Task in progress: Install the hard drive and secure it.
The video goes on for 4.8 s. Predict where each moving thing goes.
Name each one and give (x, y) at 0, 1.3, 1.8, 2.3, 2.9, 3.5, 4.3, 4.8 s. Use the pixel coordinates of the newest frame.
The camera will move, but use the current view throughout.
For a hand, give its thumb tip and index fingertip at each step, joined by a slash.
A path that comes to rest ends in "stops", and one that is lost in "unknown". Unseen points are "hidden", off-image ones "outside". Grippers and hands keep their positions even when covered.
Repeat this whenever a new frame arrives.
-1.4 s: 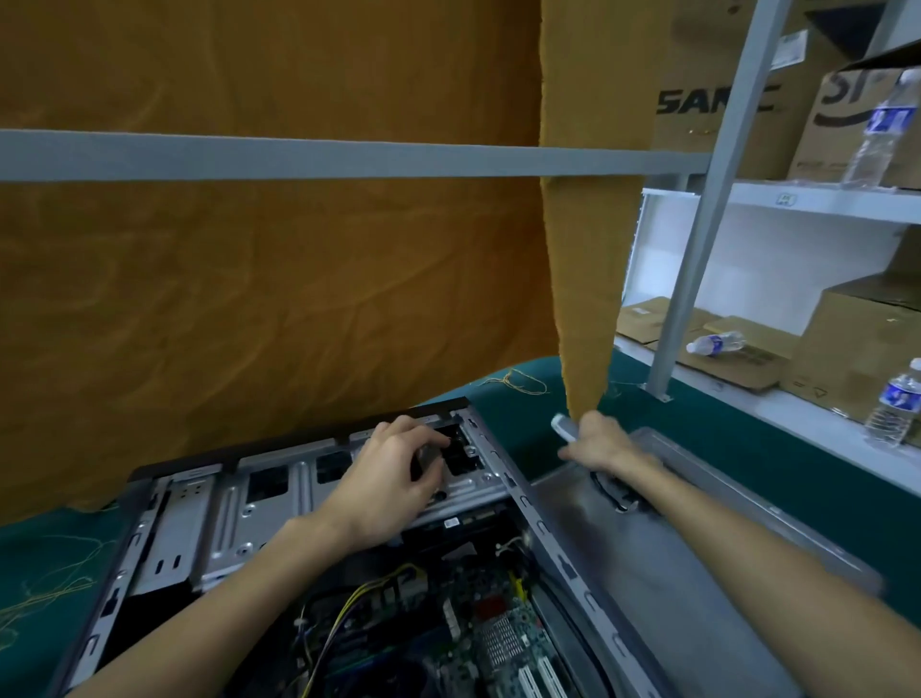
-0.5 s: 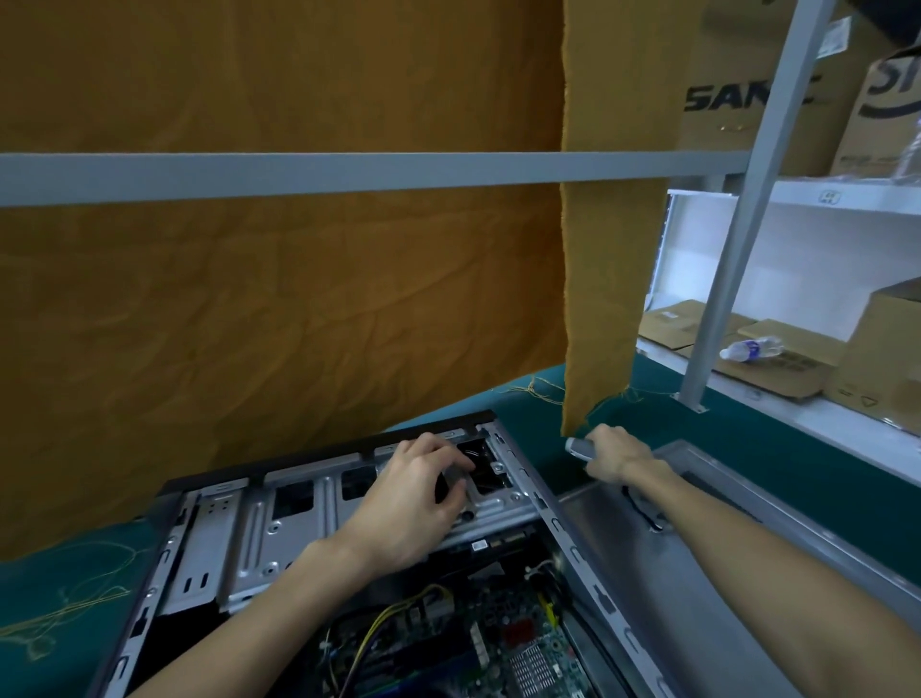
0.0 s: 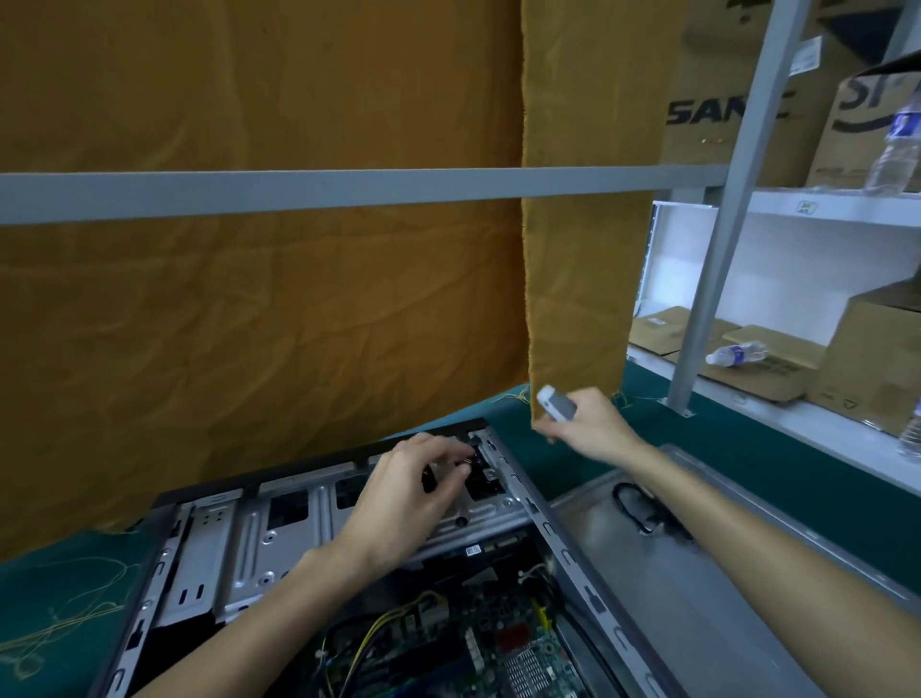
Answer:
grey and white screwdriver: (558, 406) (622, 404) (610, 404) (606, 398) (541, 396) (529, 391) (521, 394) (525, 399)
small screw: hidden (493, 463) (490, 457) (496, 473) (515, 491) (510, 504) stops
left hand: (465, 461)/(475, 446) (482, 467)/(487, 455) (483, 463)/(485, 451) (500, 479)/(500, 472) (488, 496)/(520, 478) (512, 534)/(508, 492) stops
right hand: (538, 428)/(554, 434) (643, 365)/(628, 377) (629, 365)/(615, 373) (617, 355)/(609, 367) (539, 344)/(524, 355) (507, 360)/(521, 341) (502, 379)/(494, 360) (501, 374)/(506, 360)

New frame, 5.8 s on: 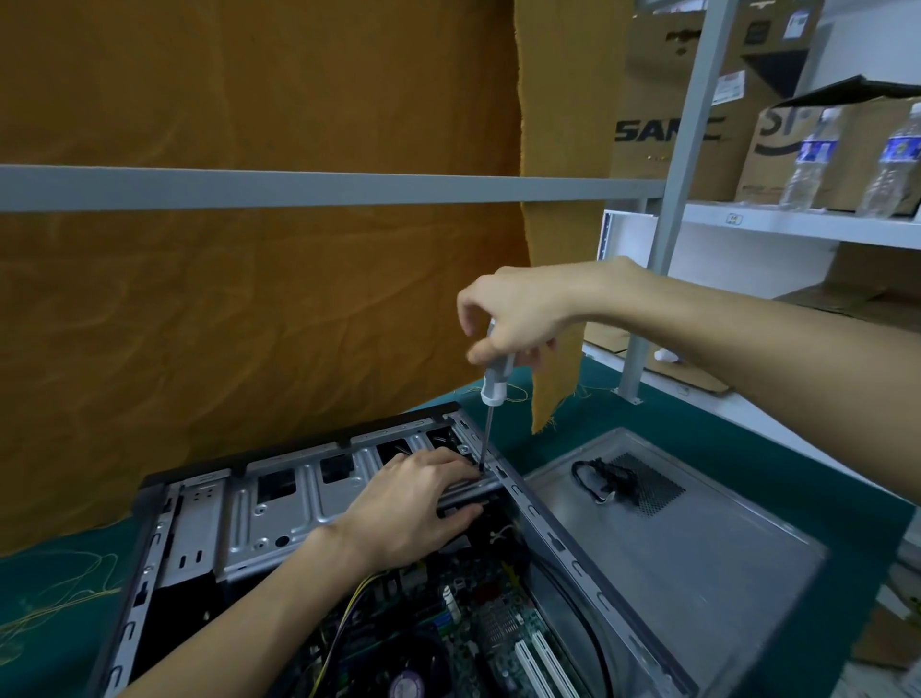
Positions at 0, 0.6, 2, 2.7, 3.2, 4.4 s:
grey and white screwdriver: (495, 380) (494, 382) (543, 349) (561, 513) (561, 513) hidden
black SATA data cable: (604, 481) (604, 481) (604, 481) (601, 473) (601, 432) (447, 500)
left hand: (484, 499)/(481, 462) (483, 498)/(480, 463) (485, 486)/(476, 457) (495, 474)/(492, 440) (493, 472)/(495, 447) (375, 527)/(420, 484)
right hand: (467, 355)/(474, 338) (473, 369)/(473, 342) (550, 338)/(566, 366) (586, 484)/(609, 463) (582, 440)/(584, 446) (495, 470)/(494, 443)

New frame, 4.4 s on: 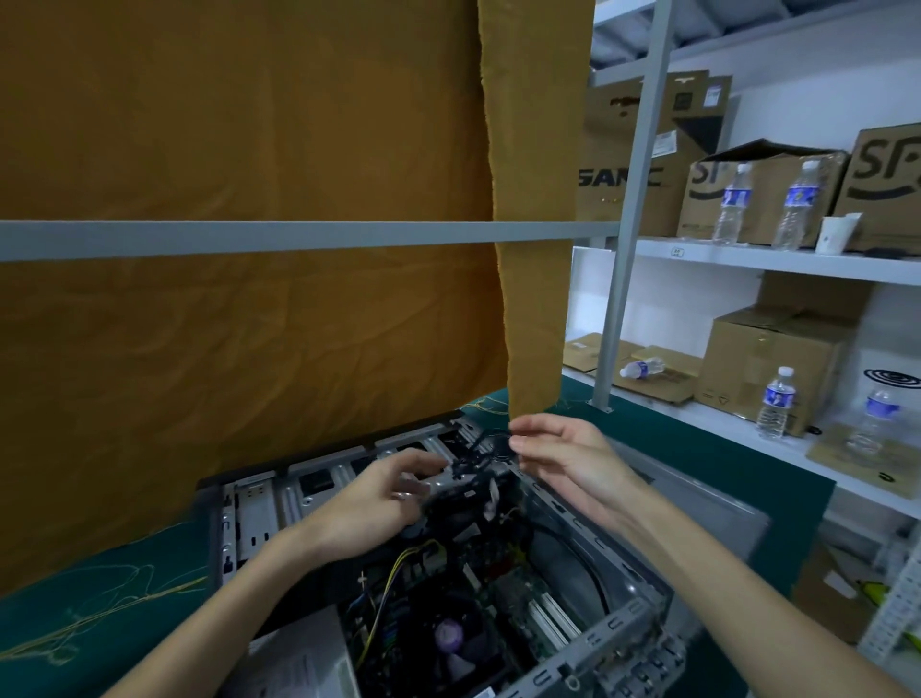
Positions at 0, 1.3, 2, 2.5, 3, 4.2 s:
black SATA data cable: (485, 461) (499, 506) (497, 476) (532, 507) (508, 518) (435, 483)
left hand: (418, 498)/(450, 464) (494, 474)/(493, 513) (470, 431)/(475, 450) (513, 508)/(494, 510) (493, 523)/(491, 514) (470, 406)/(457, 423)
right hand: (511, 448)/(506, 429) (487, 488)/(469, 484) (516, 473)/(515, 476) (513, 480)/(515, 479) (510, 511)/(511, 509) (508, 555)/(506, 538)

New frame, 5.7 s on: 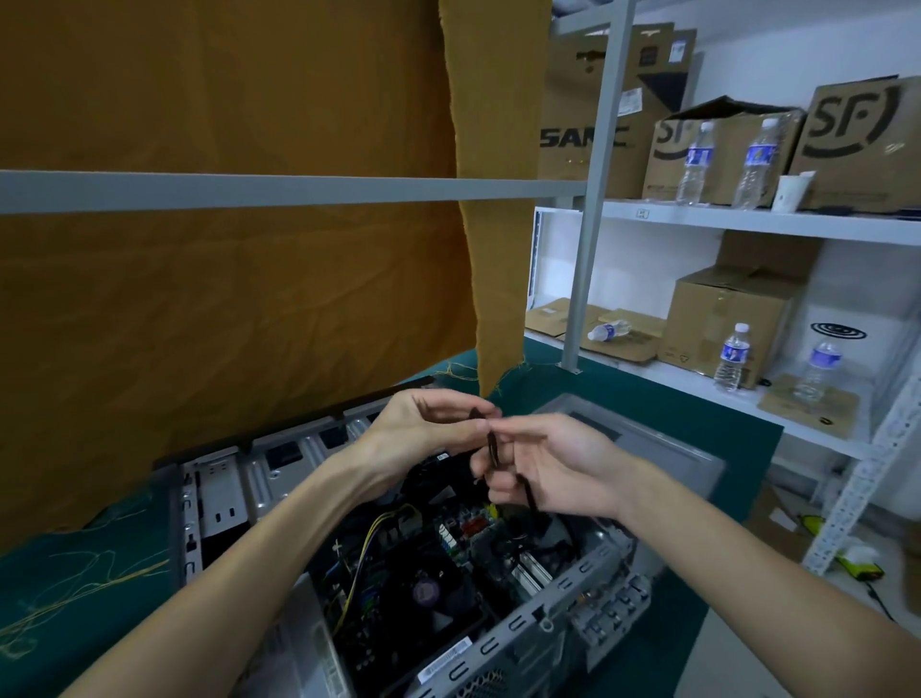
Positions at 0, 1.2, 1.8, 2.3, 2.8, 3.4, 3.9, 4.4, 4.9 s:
black SATA data cable: (497, 458) (515, 545) (520, 544) (511, 494) (488, 454) (518, 468) (522, 446) (520, 434) (528, 450)
black drive power cable with connectors: hidden hidden hidden hidden hidden hidden hidden (487, 535) (507, 523)
left hand: (487, 428)/(493, 411) (463, 455)/(451, 431) (459, 453)/(452, 434) (468, 449)/(450, 435) (466, 472)/(461, 470) (495, 526)/(518, 535) (457, 513)/(474, 501) (449, 531)/(495, 527) (527, 534)/(489, 539)
right hand: (479, 431)/(457, 446) (478, 459)/(466, 478) (473, 462)/(465, 470) (475, 460)/(462, 430) (469, 455)/(464, 431) (507, 488)/(486, 456) (507, 430)/(512, 419) (502, 399)/(495, 396) (503, 409)/(498, 412)

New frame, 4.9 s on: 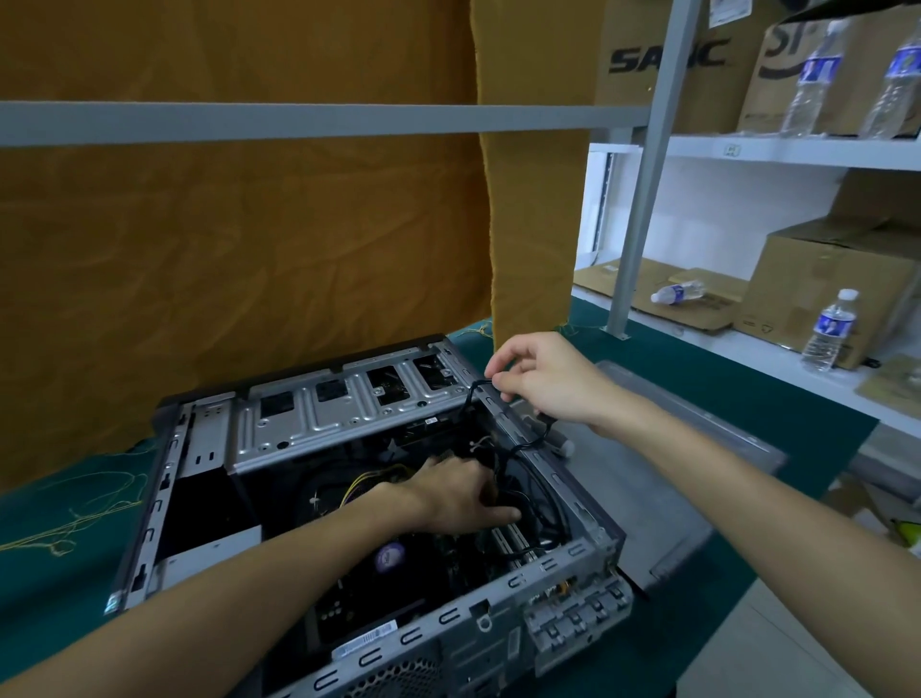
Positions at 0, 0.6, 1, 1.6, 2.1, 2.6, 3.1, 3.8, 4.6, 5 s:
black SATA data cable: (509, 425) (497, 412) (487, 403) hidden hidden hidden hidden hidden hidden hidden
black drive power cable with connectors: (497, 496) (389, 440) (360, 466) (396, 469) (412, 455) (410, 459) (406, 454) (374, 480) (435, 426) (422, 447)
left hand: (517, 511)/(475, 510) (404, 421)/(398, 431) (359, 394)/(359, 417) (369, 409)/(369, 411) (404, 451)/(407, 453) (402, 458)/(408, 445) (389, 442)/(403, 436) (359, 498)/(368, 480) (411, 427)/(423, 410) (415, 465)/(416, 462)
right hand: (495, 375)/(488, 378) (431, 428)/(432, 439) (407, 501)/(395, 485) (473, 484)/(463, 463) (420, 439)/(412, 452) (420, 454)/(408, 450) (413, 453)/(401, 472) (391, 475)/(414, 476) (444, 433)/(419, 440) (420, 451)/(409, 444)

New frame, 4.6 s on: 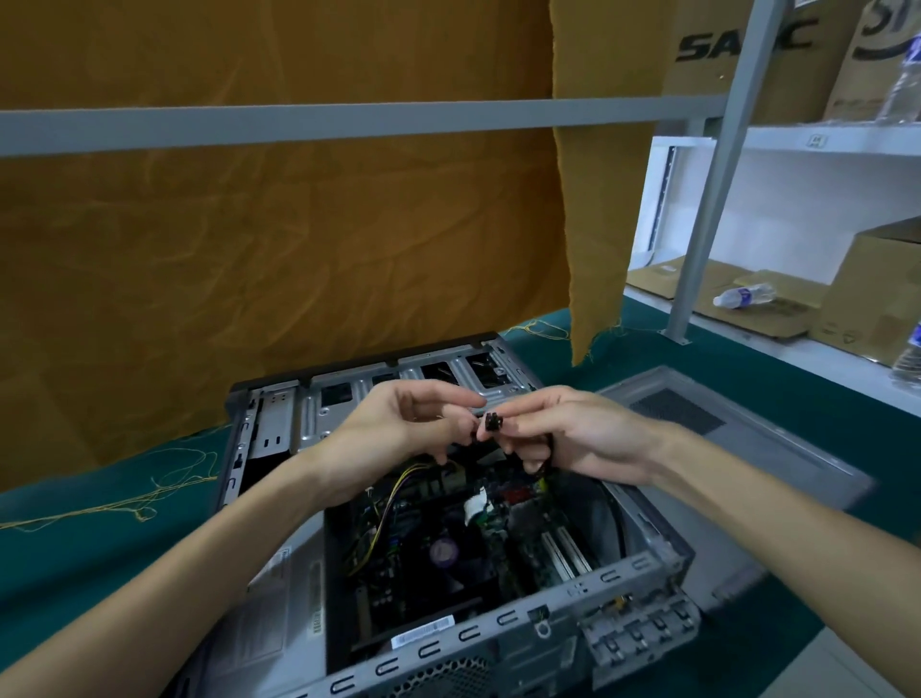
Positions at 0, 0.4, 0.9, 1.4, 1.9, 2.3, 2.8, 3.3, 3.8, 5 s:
black drive power cable with connectors: (492, 425) (477, 444) (483, 476) (460, 470) (450, 464) (442, 459) (444, 452) (444, 456) (449, 473) (449, 473)
left hand: (469, 424)/(481, 408) (470, 463)/(470, 460) (456, 495)/(457, 491) (438, 479)/(430, 464) (444, 474)/(424, 462) (447, 471)/(434, 453) (444, 466)/(432, 439) (437, 470)/(427, 450) (437, 476)/(417, 472) (422, 475)/(424, 463)
right hand: (500, 432)/(476, 438) (475, 449)/(464, 441) (500, 481)/(494, 509) (487, 478)/(489, 477) (484, 480)/(470, 469) (467, 452)/(449, 446) (473, 443)/(455, 436) (478, 458)/(466, 457) (482, 470)/(468, 470) (509, 422)/(525, 386)

